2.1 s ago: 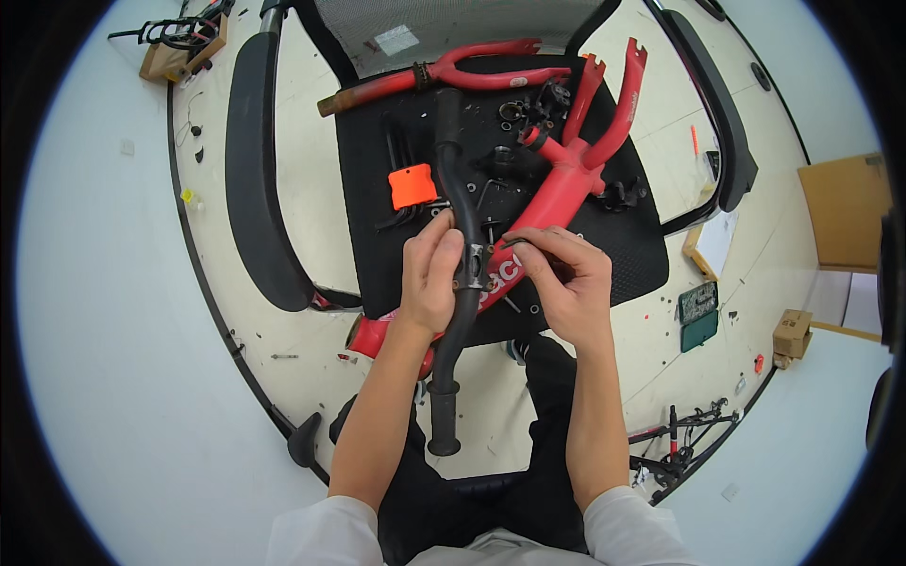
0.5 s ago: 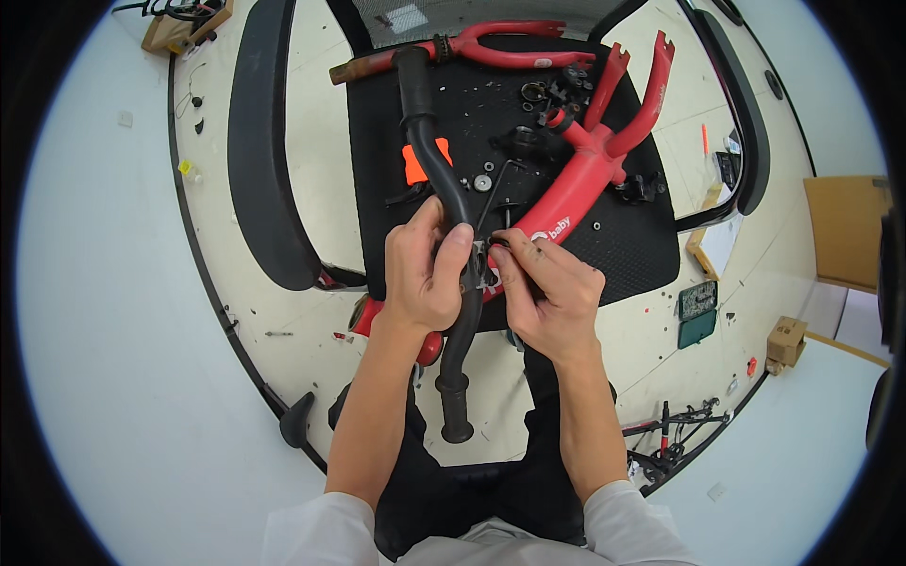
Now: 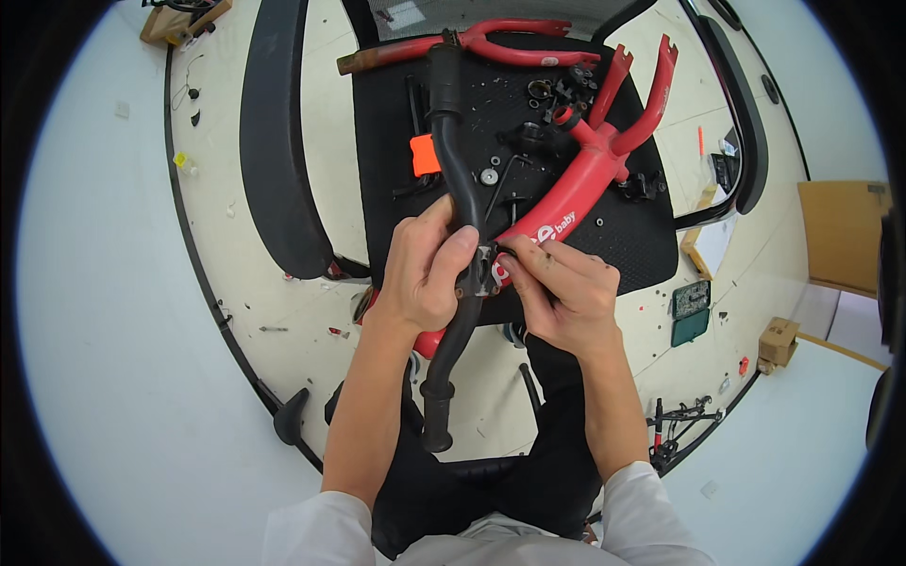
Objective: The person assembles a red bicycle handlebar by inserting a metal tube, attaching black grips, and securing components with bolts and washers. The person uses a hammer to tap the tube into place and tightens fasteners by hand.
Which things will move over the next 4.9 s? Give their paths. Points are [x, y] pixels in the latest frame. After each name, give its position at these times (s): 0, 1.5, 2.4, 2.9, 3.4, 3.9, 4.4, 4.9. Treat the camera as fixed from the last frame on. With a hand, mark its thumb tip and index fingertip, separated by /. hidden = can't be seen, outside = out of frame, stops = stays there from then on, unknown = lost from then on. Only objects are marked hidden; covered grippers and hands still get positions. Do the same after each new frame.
black bicycle handlebar with stem: [477, 269] [514, 335] [482, 265] [537, 331] [502, 287] [519, 304] [517, 285] [497, 297]
long dark Allen key: [503, 246] [567, 255] [486, 318] [603, 299] [531, 329] [528, 188] [482, 216] [427, 220]
left hand: [467, 231]/[477, 225] [517, 325]/[529, 307] [474, 234]/[494, 250] [537, 302]/[526, 319] [498, 254]/[502, 273] [518, 274]/[526, 288] [510, 233]/[543, 281] [481, 226]/[525, 282]
right hand: [510, 261]/[508, 237] [632, 237]/[611, 197] [408, 415]/[447, 423] [596, 165]/[605, 212] [441, 438]/[457, 426] [526, 239]/[536, 231] [493, 198]/[504, 205] [458, 253]/[499, 241]

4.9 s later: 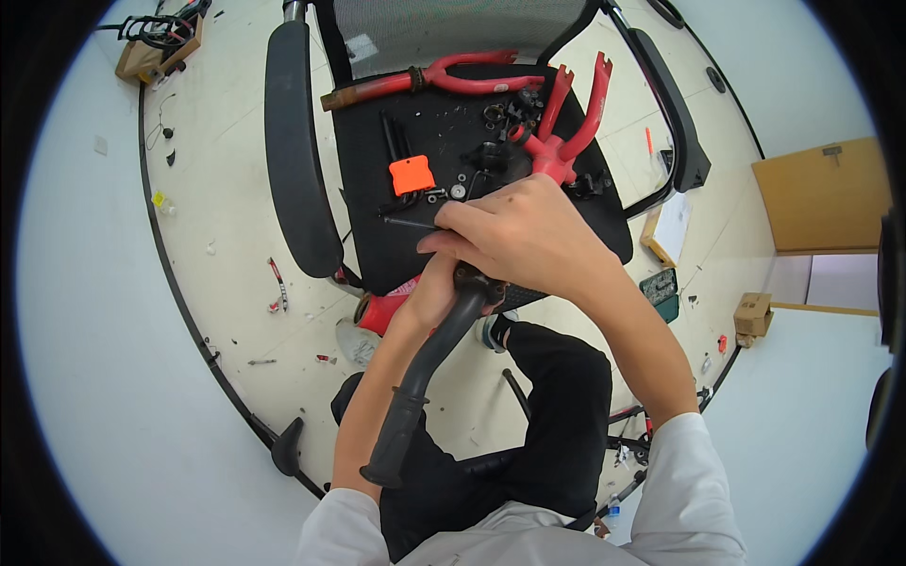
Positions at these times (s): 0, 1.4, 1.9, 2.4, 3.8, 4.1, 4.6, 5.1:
black bicycle handlebar with stem: [477, 286] [497, 282] [504, 273] [505, 268] [515, 311] [518, 311] [525, 306] [484, 267]
long dark Allen key: [416, 224] [532, 266] [534, 269] [520, 290] [532, 318] [553, 316] [524, 263] [506, 322]
left hand: [458, 228]/[499, 271] [492, 240]/[512, 276] [480, 221]/[508, 258] [477, 218]/[488, 257] [527, 263]/[501, 299] [522, 278]/[525, 294] [535, 267]/[518, 287] [481, 220]/[487, 267]
right hand: [443, 247]/[475, 235] [546, 265]/[549, 256] [545, 280]/[538, 264] [527, 298]/[525, 283] [542, 336]/[547, 324] [578, 317]/[590, 311] [479, 207]/[495, 218] [533, 394]/[513, 384]

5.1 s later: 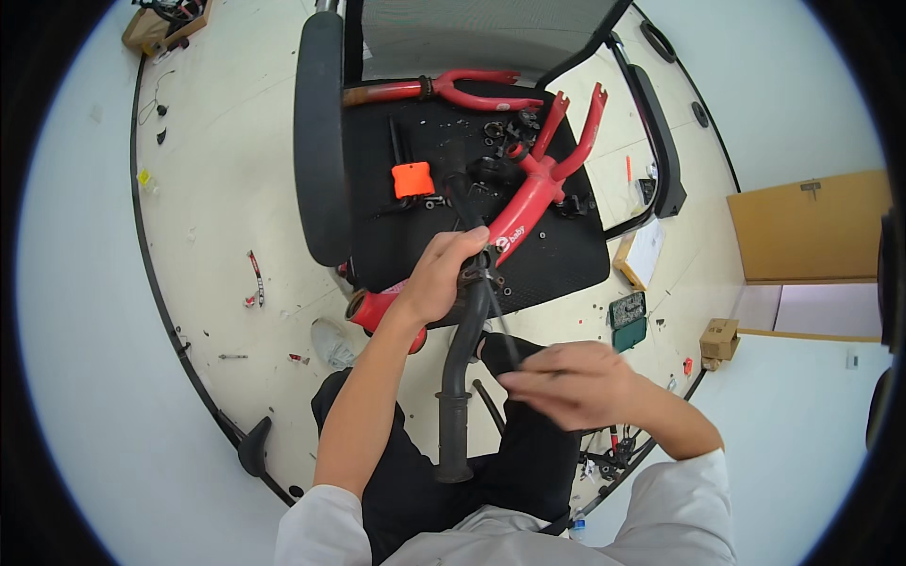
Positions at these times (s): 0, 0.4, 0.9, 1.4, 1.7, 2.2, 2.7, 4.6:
black bicycle handlebar with stem: [480, 272] [473, 263] [497, 281] [465, 241] [461, 247] [467, 265] [489, 396] [475, 244]
long dark Allen key: [503, 323] [527, 277] [513, 236] [454, 292] [509, 256] [478, 216] hidden [395, 234]
left hand: [482, 228]/[482, 273] [472, 219]/[488, 257] [496, 240]/[495, 279] [456, 208]/[459, 248] [449, 205]/[470, 242] [456, 221]/[475, 248] [462, 220]/[464, 233] [477, 215]/[492, 235]
right hand: [524, 391]/[508, 380] [569, 301]/[563, 295] [505, 181]/[498, 178] [481, 350]/[459, 342] [561, 283]/[556, 269] [482, 163]/[484, 178] [388, 325]/[394, 311] [423, 351]/[396, 324]

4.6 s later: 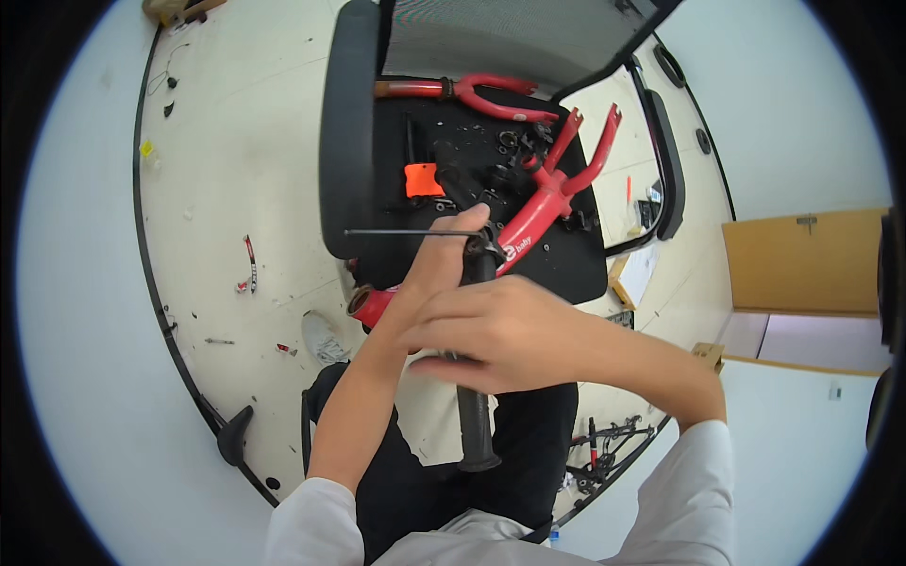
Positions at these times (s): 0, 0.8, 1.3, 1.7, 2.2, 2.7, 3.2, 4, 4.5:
black bicycle handlebar with stem: [481, 249] [475, 260] [481, 271] [494, 283] [474, 273] [436, 238] [457, 222] [450, 239] [550, 307]
long dark Allen key: [411, 232] [514, 275] [499, 249] [506, 275] [508, 248] [472, 289] hidden hidden hidden
left hand: [486, 220]/[499, 241] [475, 217]/[479, 263] [488, 245]/[471, 263] [510, 274]/[490, 263] [485, 242]/[463, 259] [430, 189]/[431, 226] [442, 177]/[447, 215] [446, 197]/[439, 237] [546, 307]/[514, 309]
right hand: [430, 353]/[405, 324] [524, 297]/[529, 257] [505, 238]/[499, 217] [508, 240]/[496, 224] [513, 208]/[498, 213] [469, 343]/[467, 306] [479, 236]/[473, 230] [421, 391]/[421, 392] [494, 379]/[468, 358]

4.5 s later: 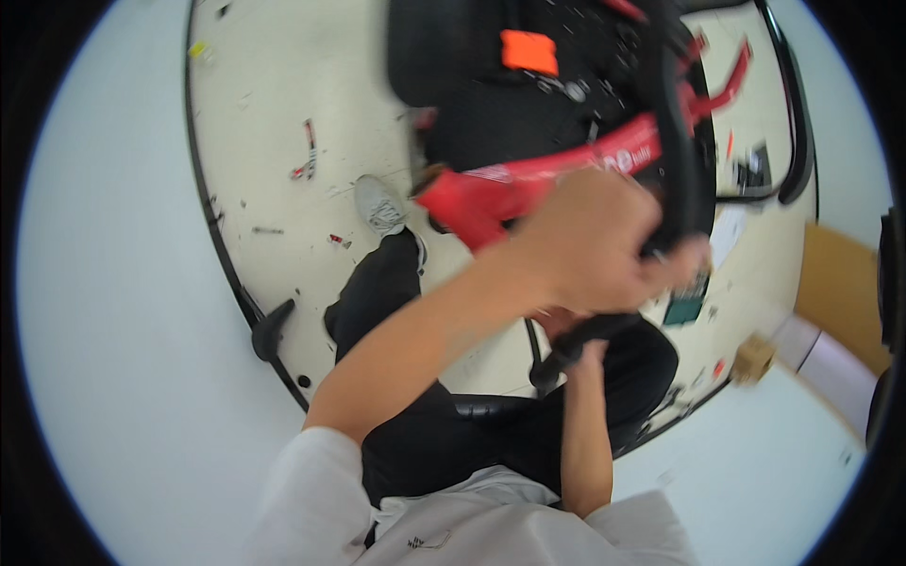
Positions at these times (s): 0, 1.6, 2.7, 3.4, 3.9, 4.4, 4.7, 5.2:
black bicycle handlebar with stem: [665, 255] [634, 210] [596, 129] [587, 127] [585, 166] [594, 198] [586, 202] [582, 203]
long dark Allen key: hidden [283, 318] [583, 142] [641, 152] [640, 160] [633, 171] [623, 185] [617, 188]
left hand: [679, 257]/[635, 245] [285, 318]/[275, 315] [585, 146]/[582, 139] [575, 147]/[567, 101] [573, 175]/[574, 137] [588, 205]/[587, 166] [574, 210]/[583, 170] [564, 210]/[578, 169]
right hand: [574, 319]/[549, 286] [656, 202]/[643, 236] [594, 168]/[605, 156] [647, 159]/[630, 176] [653, 163]/[639, 192] [647, 179]/[635, 206] [641, 191]/[630, 214] [624, 194]/[615, 207]

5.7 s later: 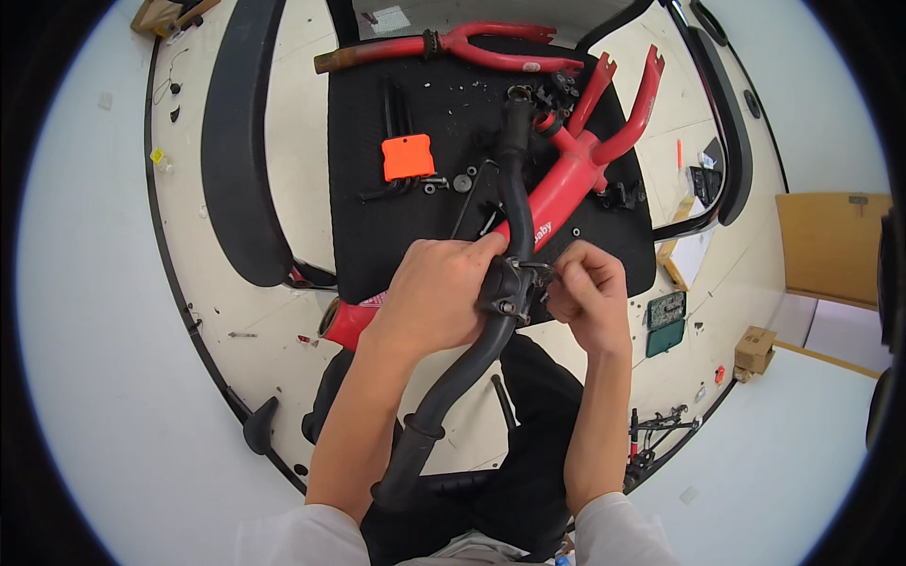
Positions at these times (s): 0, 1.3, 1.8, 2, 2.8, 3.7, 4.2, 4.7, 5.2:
black bicycle handlebar with stem: [510, 289] [561, 257] [562, 251] [560, 253] [555, 263] [546, 250] [567, 285] [530, 249] [564, 285]
long dark Allen key: [539, 266] [582, 234] [589, 231] [578, 224] hidden [568, 330] [605, 240] [513, 237] [580, 206]
left hand: [491, 301]/[498, 250] [544, 271]/[522, 237] [541, 267]/[528, 240] [533, 252]/[523, 240] [537, 274]/[518, 239] [536, 255]/[505, 239] [552, 302]/[542, 265] [528, 271]/[523, 245] [540, 302]/[545, 270]
right hand: [564, 261]/[565, 280] [547, 159]/[561, 155] [539, 159]/[554, 172] [526, 156]/[562, 195] [474, 170]/[544, 156] [561, 350]/[551, 312] [621, 225]/[613, 211] [535, 293]/[510, 273] [599, 220]/[566, 182]

